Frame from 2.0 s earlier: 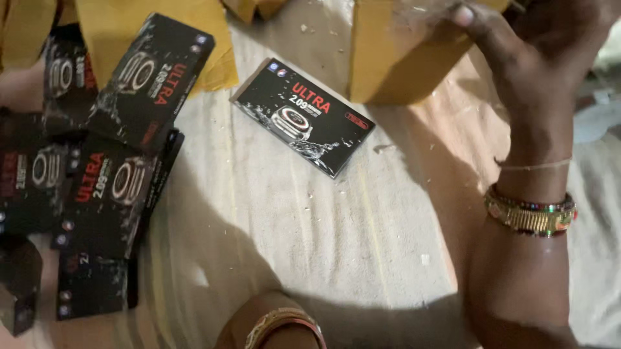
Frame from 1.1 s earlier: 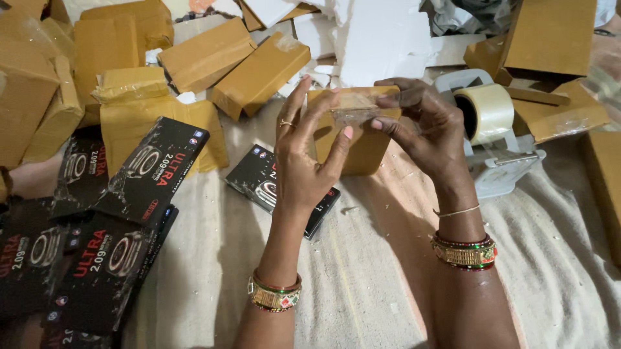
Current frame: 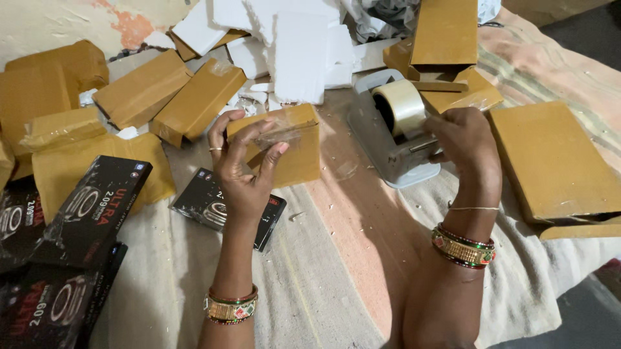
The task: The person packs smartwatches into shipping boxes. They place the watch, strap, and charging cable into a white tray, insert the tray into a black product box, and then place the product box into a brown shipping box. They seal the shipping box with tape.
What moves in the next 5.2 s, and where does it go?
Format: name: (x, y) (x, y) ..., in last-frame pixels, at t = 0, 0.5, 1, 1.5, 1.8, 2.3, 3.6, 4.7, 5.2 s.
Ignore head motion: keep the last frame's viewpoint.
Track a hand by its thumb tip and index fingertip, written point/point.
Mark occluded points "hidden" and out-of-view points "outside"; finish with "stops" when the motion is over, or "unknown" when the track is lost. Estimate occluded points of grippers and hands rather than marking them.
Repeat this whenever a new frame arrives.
brown cardboard shipping box: (281, 147) (284, 147) (288, 146) (277, 146) (305, 154) (302, 165) (301, 170) (270, 130) (274, 126)
strip of clear tape: hidden (431, 140) (431, 147) (455, 143) (407, 142) (296, 142) (295, 138) (242, 99) (246, 92)
left hand: (288, 148)/(271, 125) (289, 141)/(269, 121) (289, 142)/(270, 122) (283, 140)/(265, 120) (305, 147)/(290, 126) (299, 175)/(294, 133) (303, 158)/(276, 124) (264, 152)/(265, 150) (241, 144)/(263, 150)
right hand: (428, 121)/(429, 132) (445, 134)/(449, 146) (437, 151)/(446, 156) (470, 154)/(473, 151) (420, 121)/(426, 121) (309, 149)/(311, 143) (310, 144)/(309, 131) (309, 156)/(306, 157) (318, 137)/(313, 142)

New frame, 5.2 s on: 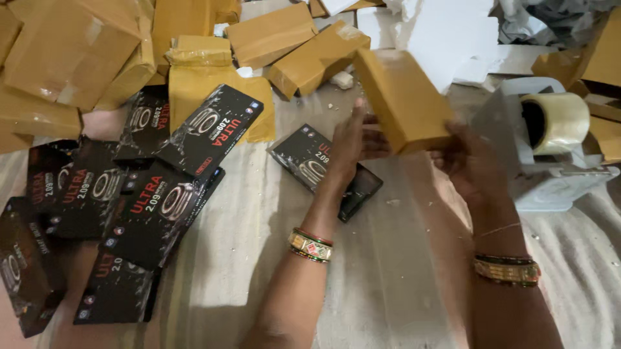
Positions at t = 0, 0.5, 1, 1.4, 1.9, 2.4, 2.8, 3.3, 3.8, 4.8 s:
brown cardboard shipping box: (405, 101) (79, 280) hidden hidden hidden hidden hidden hidden hidden hidden
black ULTRA smartwatch box lid: (323, 171) (323, 171) (323, 171) (341, 150) (371, 118) (383, 116) (427, 97) (464, 124) (446, 117) (446, 117)
white plastic tray: hidden hidden hidden hidden hidden (359, 127) (350, 132) (364, 118) (315, 117) (344, 131)
smartwatch body: hidden hidden hidden hidden hidden hidden (333, 95) (404, 162) (414, 149) (438, 119)
white charging cable: hidden hidden hidden hidden hidden hidden (353, 136) (407, 172) stops
black ribbed watch strap: hidden hidden hidden hidden hidden hidden (373, 138) (391, 151) stops
left hand: (364, 111)/(377, 124) (387, 140)/(387, 136) (303, 103)/(303, 95) (291, 102)/(285, 95) (348, 111)/(352, 100) (343, 115)/(352, 104) (335, 103)/(344, 102) (390, 113)/(349, 72) (293, 101)/(326, 79) (322, 106)/(358, 95)
right hand: (453, 123)/(442, 129) (262, 213)/(240, 182) (358, 162)/(365, 131) (338, 186)/(356, 131) (378, 137)/(373, 119) (386, 132)/(380, 115) (420, 121)/(422, 102) (440, 121)/(462, 103) (389, 173)/(387, 147) (504, 94)/(435, 82)

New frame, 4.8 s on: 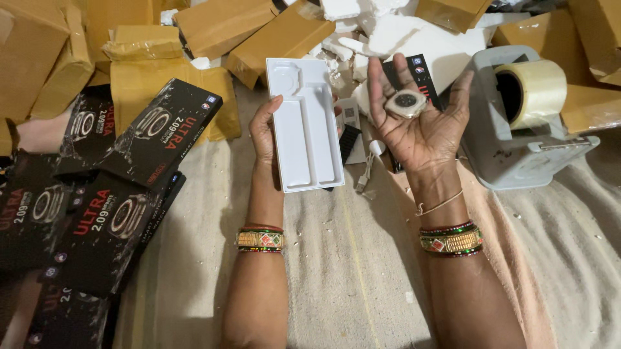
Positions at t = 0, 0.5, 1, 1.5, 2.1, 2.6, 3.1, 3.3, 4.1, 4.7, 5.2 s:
white plastic tray: (306, 124) (311, 131) (326, 140) (335, 169) (331, 162) (298, 127) (320, 128) (313, 127) (276, 119) (309, 123) (267, 116)
smartwatch body: (406, 103) (405, 104) (384, 114) (355, 123) (349, 106) (281, 82) (301, 83) (292, 83) (244, 83) (282, 81) (230, 87)
white charging cable: (370, 167) (370, 167) (370, 167) hidden hidden (362, 177) (322, 138) (307, 137) (278, 139) (308, 148) (270, 137)
black ribbed watch strap: (347, 143) (347, 143) (347, 143) (347, 143) (347, 143) (347, 143) (348, 130) (349, 126) (350, 110) (327, 126) (289, 118)
left hand: (276, 97)/(318, 82) (285, 96)/(327, 87) (302, 95)/(343, 94) (339, 104)/(361, 121) (323, 93)/(352, 100) (259, 80)/(314, 79) (279, 84)/(310, 78) (269, 85)/(303, 75) (226, 88)/(274, 71) (262, 85)/(309, 73) (215, 93)/(261, 68)
right hand: (474, 70)/(400, 62) (473, 63)/(394, 58) (381, 101)/(373, 105) (360, 125)/(353, 111) (359, 113)/(360, 79) (365, 165)/(374, 157) (327, 132)/(335, 123) (334, 122)/(340, 117) (358, 121)/(360, 108) (329, 126)/(346, 119) (348, 147)/(344, 130)

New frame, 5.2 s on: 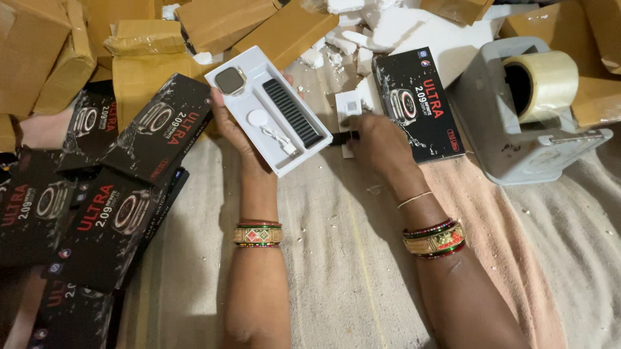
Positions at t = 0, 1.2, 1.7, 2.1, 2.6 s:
black ULTRA smartwatch box lid: (418, 104) (415, 110) (411, 99) (341, 146) (334, 151)
white plastic tray: (269, 111) (348, 170) (337, 156) (329, 164) hidden
smartwatch body: (230, 80) (315, 126) (304, 118) hidden hidden
white charging cable: (272, 133) (345, 194) (339, 176) hidden hidden
black ribbed watch strap: (292, 112) (369, 181) (361, 165) hidden hidden
black ribbed watch strap: (343, 138) (367, 175) (357, 161) hidden hidden
left hand: (214, 87)/(262, 61) (296, 126)/(350, 113) (281, 120)/(312, 106) (283, 117)/(312, 105) (286, 118)/(319, 107)
right hand: (352, 142)/(347, 125) (402, 134)/(438, 100) (387, 144)/(426, 90) (337, 183)/(359, 116) (331, 195)/(351, 124)

